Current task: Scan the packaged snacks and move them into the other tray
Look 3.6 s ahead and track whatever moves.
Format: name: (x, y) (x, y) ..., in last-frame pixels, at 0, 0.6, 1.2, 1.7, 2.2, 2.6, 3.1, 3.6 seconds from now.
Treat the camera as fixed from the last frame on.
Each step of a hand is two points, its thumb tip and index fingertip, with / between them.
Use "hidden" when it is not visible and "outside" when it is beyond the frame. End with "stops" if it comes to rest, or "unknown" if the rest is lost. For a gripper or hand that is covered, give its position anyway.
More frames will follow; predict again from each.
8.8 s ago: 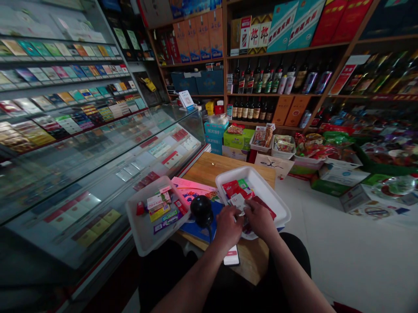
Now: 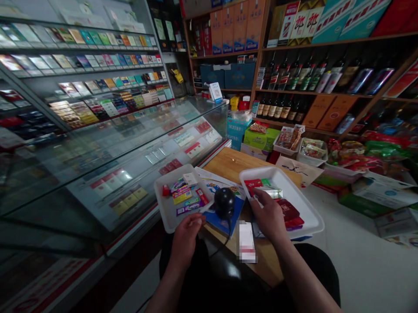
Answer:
yellow and pink snack pack: (182, 195) (182, 195) (182, 195) (184, 196) (186, 195) (189, 186) (203, 180) (211, 179)
left hand: (202, 218)/(202, 216) (173, 209)/(174, 206) (178, 189)/(179, 191) unknown
right hand: (252, 198)/(252, 190) (197, 199)/(194, 193) (186, 194)/(186, 191) (186, 192)/(186, 191) (191, 189)/(189, 190) (199, 182)/(195, 181) (214, 176)/(209, 175) (225, 178)/(220, 176)

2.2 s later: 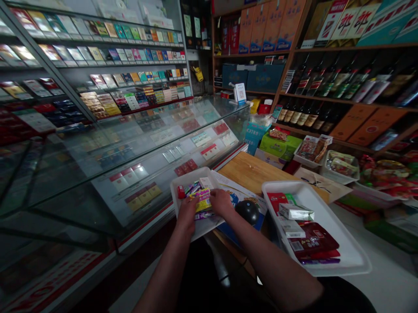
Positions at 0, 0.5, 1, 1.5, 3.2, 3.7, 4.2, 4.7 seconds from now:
yellow and pink snack pack: (203, 200) (209, 193) (226, 189) (235, 188) (236, 185) (259, 186) (302, 208) (338, 253)
left hand: (201, 195)/(201, 195) (207, 194)/(207, 188) (228, 194)/(224, 186) (239, 197)/(232, 187) (238, 194)/(230, 182) unknown
right hand: (212, 196)/(208, 196) (223, 190)/(217, 188) (241, 187)/(234, 184) (252, 190)/(245, 186) (252, 191)/(245, 181) (279, 192)/(272, 180) (318, 212)/(312, 200) (353, 251)/(346, 242)

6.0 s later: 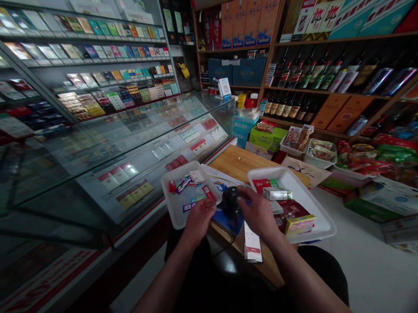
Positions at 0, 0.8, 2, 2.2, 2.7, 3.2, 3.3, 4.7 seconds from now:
long purple snack packet: (191, 206) (194, 204) (192, 197) (196, 193) (219, 180) (231, 180) (233, 179) (287, 196)
left hand: (217, 206)/(215, 201) (186, 205)/(188, 207) (182, 202)/(185, 202) (185, 197)/(187, 195) (205, 185)/(206, 186) (216, 182)/(218, 183) (217, 182)/(219, 183) (271, 195)/(272, 200)
right hand: (240, 198)/(236, 191) (203, 203)/(202, 200) (204, 189)/(204, 188) (209, 184)/(209, 184) (234, 172)/(230, 171) (246, 172)/(242, 171) (247, 173)/(242, 171) (308, 192)/(300, 188)

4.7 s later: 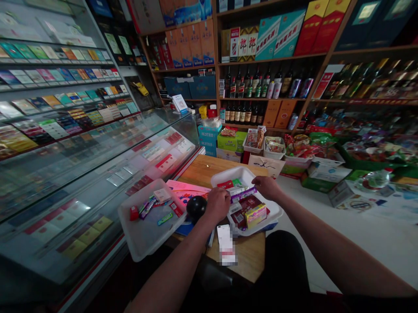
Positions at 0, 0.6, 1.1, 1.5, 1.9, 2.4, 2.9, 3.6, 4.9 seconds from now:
small blue and green packet: (165, 218) (165, 218) (165, 218) (165, 218) (165, 218) (163, 222) (160, 220) (175, 201) (189, 196)
left hand: (227, 197)/(230, 201) (229, 203)/(230, 201) (184, 208)/(187, 203) (152, 224)/(154, 222) (152, 227)/(156, 227) (154, 222)/(159, 223) (154, 225)/(157, 224) (168, 207)/(170, 204) (179, 202)/(181, 197)
right hand: (257, 185)/(252, 184) (252, 184)/(248, 182) (207, 185)/(203, 183) (167, 208)/(165, 208) (166, 220)/(167, 218) (168, 221)/(167, 216) (167, 214)/(166, 214) (185, 198)/(180, 196) (197, 192)/(192, 190)

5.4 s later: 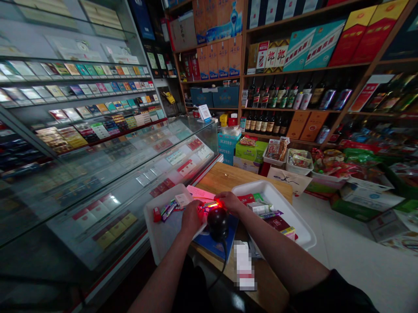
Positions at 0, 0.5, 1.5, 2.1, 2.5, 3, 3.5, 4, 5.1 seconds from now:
small blue and green packet: (210, 205) (210, 204) (240, 204) (272, 228) (265, 238) stops
small flat red packet: (195, 218) (195, 218) (195, 218) (195, 218) (195, 218) (195, 218) (195, 218) hidden (183, 232)
left hand: (201, 212)/(203, 206) (198, 210)/(202, 206) (235, 207)/(236, 206) (268, 234)/(268, 232) (265, 241)/(266, 241) (226, 234)/(227, 233) (183, 222)/(187, 220) (193, 222)/(196, 219) (176, 228)/(179, 228)
right hand: (219, 202)/(214, 200) (217, 200)/(212, 200) (247, 203)/(243, 202) (280, 222)/(274, 215) (279, 225)/(274, 219) (259, 217)/(256, 211) (206, 223)/(202, 219) (191, 224)/(187, 225) unknown

